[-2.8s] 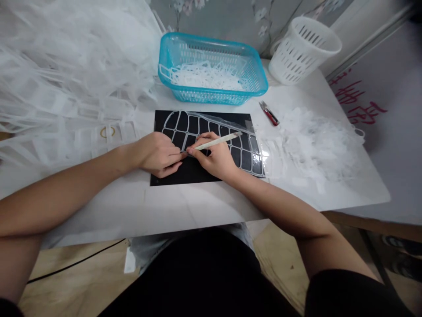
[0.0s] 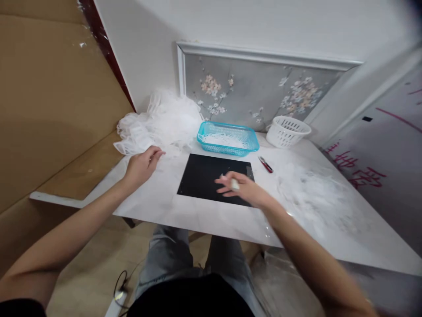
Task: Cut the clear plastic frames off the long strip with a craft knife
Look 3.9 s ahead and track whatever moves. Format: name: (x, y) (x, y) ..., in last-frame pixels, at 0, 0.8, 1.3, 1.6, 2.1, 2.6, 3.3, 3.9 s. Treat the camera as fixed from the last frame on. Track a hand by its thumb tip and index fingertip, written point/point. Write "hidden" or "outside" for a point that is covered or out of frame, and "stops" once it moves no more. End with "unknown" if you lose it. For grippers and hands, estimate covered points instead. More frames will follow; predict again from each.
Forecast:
white-handled craft knife: (234, 184) (273, 46) (277, 132) (277, 177) (237, 171) (233, 172) (227, 193) (240, 177)
long clear plastic frame strip: hidden (199, 141) (224, 145) (217, 181) (213, 183) stops
left hand: (162, 155)/(162, 154) (188, 161)/(173, 137) (183, 154)/(195, 147) (199, 202)/(212, 201) (208, 180)/(211, 176) (206, 180)/(210, 180) (204, 181)/(209, 184) (204, 182)/(216, 181)
right hand: (207, 173)/(211, 180) (219, 87)/(241, 86) (262, 136)/(280, 134) (269, 171)/(278, 171) (219, 167)/(220, 171) (215, 175)/(215, 178) (214, 182)/(210, 184) (223, 176)/(223, 177)

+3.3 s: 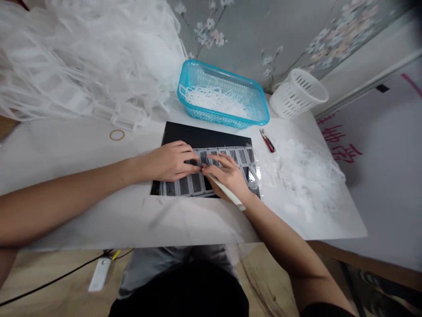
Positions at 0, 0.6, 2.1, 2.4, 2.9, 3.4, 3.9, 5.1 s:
white-handled craft knife: (226, 190) (247, 167) (255, 162) (253, 161) (250, 164) (285, 159) (260, 165) (269, 165)
left hand: (192, 171)/(199, 173) (191, 171)/(209, 169) (187, 169)/(205, 168) (186, 167)/(204, 168) (186, 167)/(204, 169) (185, 166)/(204, 169) (184, 165)/(204, 168) (188, 149)/(190, 141)
right hand: (207, 172)/(201, 175) (221, 164)/(220, 164) (231, 158)/(229, 160) (225, 163)/(225, 165) (224, 163)/(222, 165) (256, 150)/(251, 151) (236, 163)/(233, 164) (246, 162)/(244, 164)

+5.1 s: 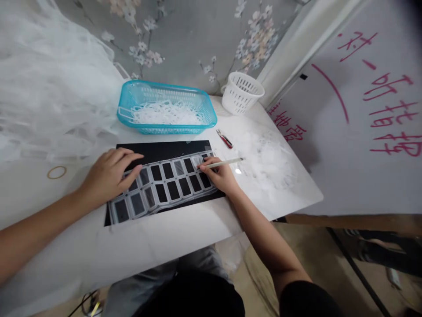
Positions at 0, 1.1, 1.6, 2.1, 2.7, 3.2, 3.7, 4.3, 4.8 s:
white-handled craft knife: (222, 163) (219, 170) (263, 154) (229, 159) (200, 164) (242, 143) (203, 159) (167, 185) (163, 197)
long clear plastic frame strip: (164, 182) (167, 183) (171, 180) (168, 182) (164, 184) (162, 182) (156, 186) (159, 186) (160, 187)
left hand: (141, 168)/(144, 159) (160, 193)/(169, 171) (158, 196)/(170, 177) (157, 192)/(165, 170) (156, 194)/(163, 170) (155, 198)/(163, 167) (156, 178)/(164, 164) (179, 172)/(179, 168) (180, 165)/(179, 166)
right hand: (201, 166)/(201, 168) (202, 167)/(197, 169) (242, 145)/(237, 146) (208, 158)/(207, 158) (179, 171)/(177, 174) (214, 136)/(210, 134) (170, 168)/(172, 166) (141, 203)/(143, 203) (140, 210)/(140, 211)

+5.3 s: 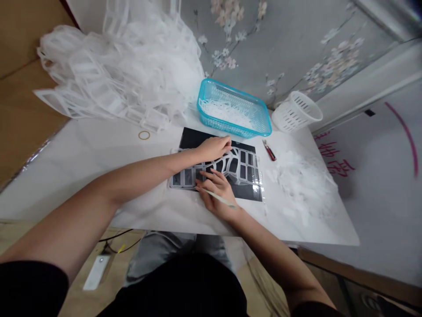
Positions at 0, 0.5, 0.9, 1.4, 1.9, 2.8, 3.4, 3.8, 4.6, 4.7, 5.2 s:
white-handled craft knife: (217, 196) (216, 199) (222, 182) (218, 205) (224, 178) (250, 151) (221, 158) (221, 157) (267, 156) (261, 154) (210, 158)
left hand: (230, 145)/(229, 146) (189, 187)/(192, 185) (182, 193)/(193, 192) (184, 191)/(193, 191) (185, 193)/(193, 190) (184, 189)/(190, 189) (187, 180)/(192, 170) (186, 179)/(192, 170) (184, 183)/(192, 171) (183, 182)/(191, 172) (182, 182)/(186, 173)
right hand: (201, 188)/(196, 191) (202, 188)/(195, 189) (201, 182)/(198, 182) (201, 184)/(195, 185) (200, 181)/(199, 181) (230, 137)/(225, 138) (199, 158)/(198, 161) (198, 159)/(196, 162) (241, 138)/(238, 136) (231, 141)/(228, 140) (186, 160)/(185, 161)

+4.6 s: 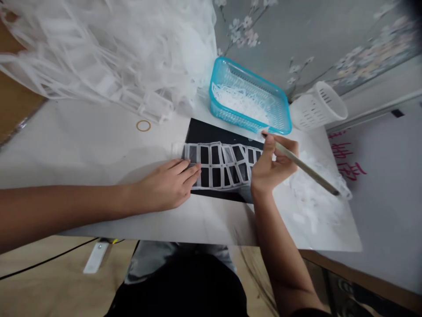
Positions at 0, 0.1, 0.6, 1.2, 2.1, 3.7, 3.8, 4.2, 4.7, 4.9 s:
white-handled craft knife: (300, 164) (294, 163) (222, 159) (214, 169) (320, 177) (322, 176) (311, 174) (286, 170) (345, 171) (295, 163)
long clear plastic frame strip: (222, 166) (222, 166) (223, 166) (222, 165) (223, 167) (225, 166) (225, 166) (224, 168) (239, 173) (241, 175)
left hand: (190, 186)/(200, 172) (189, 185)/(198, 173) (188, 185)/(193, 175) (188, 184)/(192, 171) (195, 187)/(203, 169) (194, 170)/(197, 154) (192, 165)/(194, 149) (191, 144)/(184, 145) (220, 147)/(219, 142) (208, 155)/(210, 149)
right hand: (266, 139)/(261, 135) (254, 141)/(249, 139) (194, 160)/(192, 160) (193, 164)/(187, 165) (284, 163)/(283, 159) (317, 168)/(327, 167) (308, 169)/(317, 167) (289, 175)/(292, 168) (345, 153)/(316, 158) (281, 145)/(260, 150)

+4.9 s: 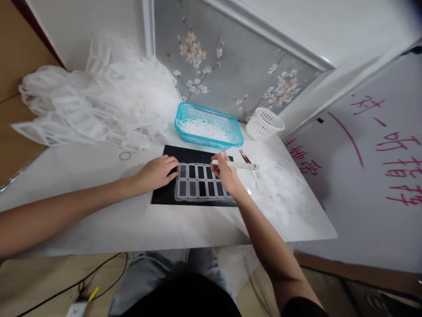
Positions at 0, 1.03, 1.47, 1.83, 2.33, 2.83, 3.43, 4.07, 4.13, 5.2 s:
white-handled craft knife: (236, 165) (203, 177) (197, 193) (235, 167) (206, 197) (205, 197) (229, 186) (218, 196) (218, 197) (264, 179)
left hand: (179, 171)/(182, 167) (175, 183)/(176, 182) (176, 187)/(176, 184) (175, 188)/(177, 184) (168, 204)/(176, 204) (169, 204)/(175, 203) (169, 207)/(173, 205) (170, 216)/(187, 202) stops
right hand: (222, 154)/(214, 161) (181, 177)/(182, 177) (181, 180)/(180, 181) (222, 151)/(222, 152) (183, 196)/(185, 198) (181, 197)/(182, 199) (211, 172)/(208, 172) (194, 196)/(195, 199) (194, 196)/(195, 199) (249, 167)/(247, 166)

